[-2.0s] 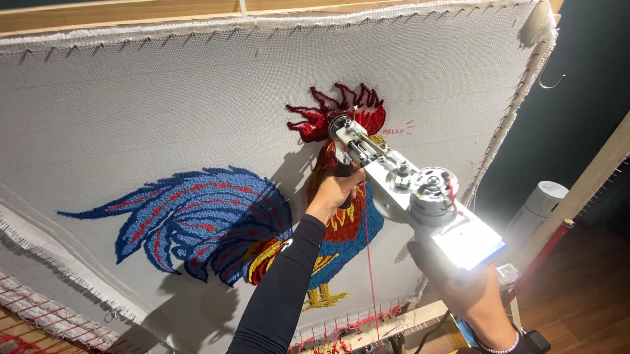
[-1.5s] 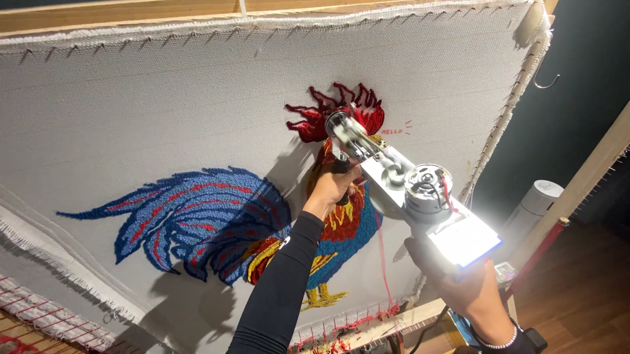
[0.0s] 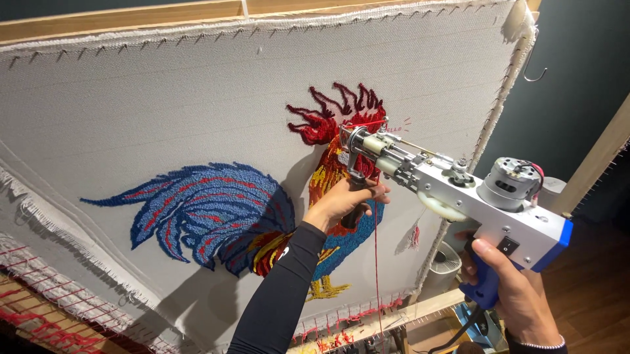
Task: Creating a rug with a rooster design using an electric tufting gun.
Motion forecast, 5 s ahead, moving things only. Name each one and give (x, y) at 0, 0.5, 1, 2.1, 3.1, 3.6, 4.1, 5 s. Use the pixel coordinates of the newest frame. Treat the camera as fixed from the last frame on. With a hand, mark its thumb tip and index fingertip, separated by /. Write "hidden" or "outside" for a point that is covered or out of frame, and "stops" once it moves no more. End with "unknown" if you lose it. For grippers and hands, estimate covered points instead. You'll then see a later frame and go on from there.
white and blue electric tufting gun: (461, 197) (452, 194) (419, 195) (417, 186) (468, 206) (476, 206) (472, 209) (444, 212)
left hand: (380, 189)/(385, 190) (373, 185)/(381, 188) (360, 180)/(359, 173) (356, 174)/(361, 166) (387, 176)/(388, 188) (384, 187)/(385, 181) (323, 131)/(333, 130) (377, 195)/(377, 196)
right hand: (478, 243)/(463, 237) (469, 238)/(455, 235) (416, 233)/(415, 238) (420, 242)/(418, 226) (489, 258)/(461, 246) (493, 263)/(459, 249) (488, 262)/(457, 251) (466, 262)/(444, 257)

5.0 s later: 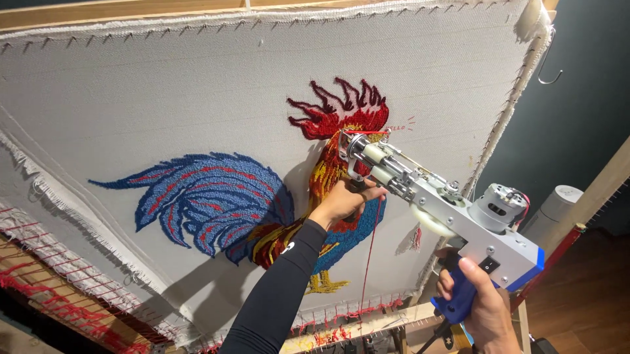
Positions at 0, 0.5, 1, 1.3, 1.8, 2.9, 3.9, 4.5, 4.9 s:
white and blue electric tufting gun: (448, 211) (446, 212) (449, 214) (452, 211) (448, 206) (402, 207) (418, 194) (417, 190) (418, 185)
left hand: (381, 190)/(382, 192) (380, 195)/(382, 194) (382, 193)/(382, 196) (382, 200)/(380, 201) (383, 197)/(382, 195) (357, 179)/(346, 190) (359, 167)/(353, 173) (361, 160)/(350, 176) (364, 156)/(361, 163)
right hand: (466, 263)/(445, 256) (465, 258)/(447, 256) (468, 260)/(447, 255) (470, 259)/(452, 258) (465, 253)/(448, 253) (380, 254)/(391, 245) (398, 230)/(391, 240) (395, 230)/(399, 239) (399, 232)/(403, 229)

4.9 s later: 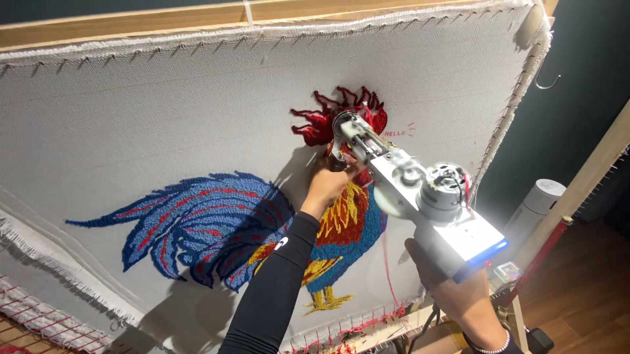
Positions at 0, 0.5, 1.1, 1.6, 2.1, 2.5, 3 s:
white and blue electric tufting gun: (421, 195) (415, 189) (411, 182) (407, 174) (429, 172) (486, 182) (499, 216)
left hand: (361, 165)/(357, 172) (361, 164)/(357, 165) (355, 155)/(351, 155) (339, 145)/(346, 142) (356, 152)/(359, 153) (399, 178)/(408, 172) (410, 205)/(416, 205)
right hand: (412, 249)/(414, 244) (415, 244)/(416, 230) (421, 248)/(420, 226) (429, 238)/(423, 217) (442, 231)/(444, 210) (503, 243)/(503, 225) (522, 277)/(505, 261)

